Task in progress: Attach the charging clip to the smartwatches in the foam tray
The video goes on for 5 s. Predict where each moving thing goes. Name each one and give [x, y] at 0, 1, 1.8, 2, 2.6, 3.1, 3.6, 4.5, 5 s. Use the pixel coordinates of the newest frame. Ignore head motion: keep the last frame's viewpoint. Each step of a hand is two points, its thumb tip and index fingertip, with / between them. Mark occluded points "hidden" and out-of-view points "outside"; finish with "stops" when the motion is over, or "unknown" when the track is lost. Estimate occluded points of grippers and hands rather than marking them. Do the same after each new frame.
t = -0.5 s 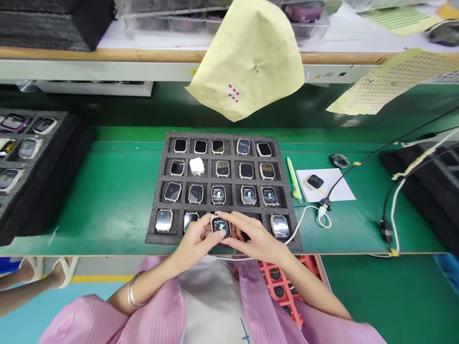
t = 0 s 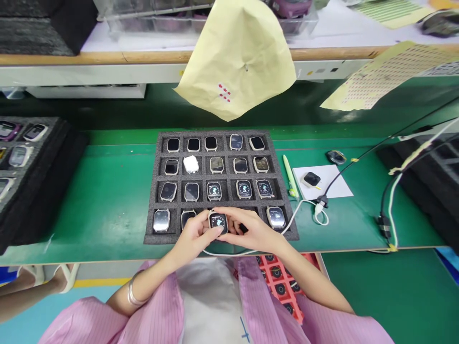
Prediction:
black charging clip with white cable: hidden [210, 222] [195, 217] hidden hidden hidden hidden [167, 217] [167, 200]
silver square smartwatch: [219, 223] [248, 216] [241, 213] stops
silver square smartwatch: hidden [219, 221] [210, 222] [193, 220] [191, 221] [193, 220] [194, 221] hidden hidden
left hand: [225, 226]/[222, 221] [216, 229]/[218, 230] [202, 242]/[207, 219] [204, 239]/[206, 215] [200, 225]/[201, 224] [203, 223]/[204, 220] [203, 224]/[204, 222] [166, 212]/[179, 227] [174, 207]/[178, 216]
right hand: [221, 236]/[213, 210] [248, 225]/[244, 208] [214, 228]/[210, 213] [198, 227]/[191, 211] [199, 230]/[191, 210] [200, 229]/[192, 207] [200, 231]/[192, 207] [199, 218]/[199, 209] unknown

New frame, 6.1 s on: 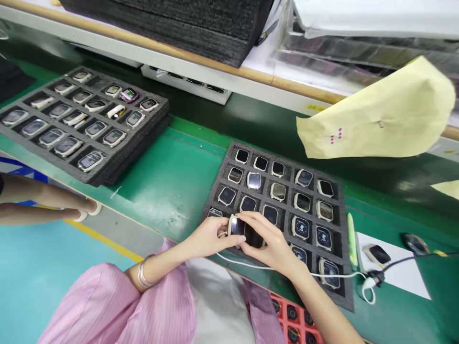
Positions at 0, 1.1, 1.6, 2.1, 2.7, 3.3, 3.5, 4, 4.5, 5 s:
black charging clip with white cable: hidden hidden hidden hidden [215, 224] [196, 218] [210, 226] hidden hidden hidden
silver square smartwatch: [237, 226] [239, 234] [238, 235] [239, 235] [246, 237] [242, 237] [241, 237] [241, 237] [241, 237] hidden
silver square smartwatch: [214, 214] [214, 214] [214, 214] [214, 214] [214, 214] [217, 220] [221, 230] stops
left hand: [246, 238]/[241, 237] [245, 238]/[243, 234] [247, 239]/[244, 236] [245, 240]/[241, 238] [218, 223]/[217, 234] [206, 230]/[206, 226] [221, 249]/[220, 230] [229, 236]/[229, 234] stops
right hand: [241, 238]/[236, 219] [240, 245]/[238, 222] [239, 248]/[237, 224] [239, 247]/[238, 225] [247, 244]/[246, 226] [218, 228]/[219, 216] [223, 235]/[220, 217] [223, 242]/[221, 221] [221, 242]/[221, 224] [221, 243]/[220, 220]

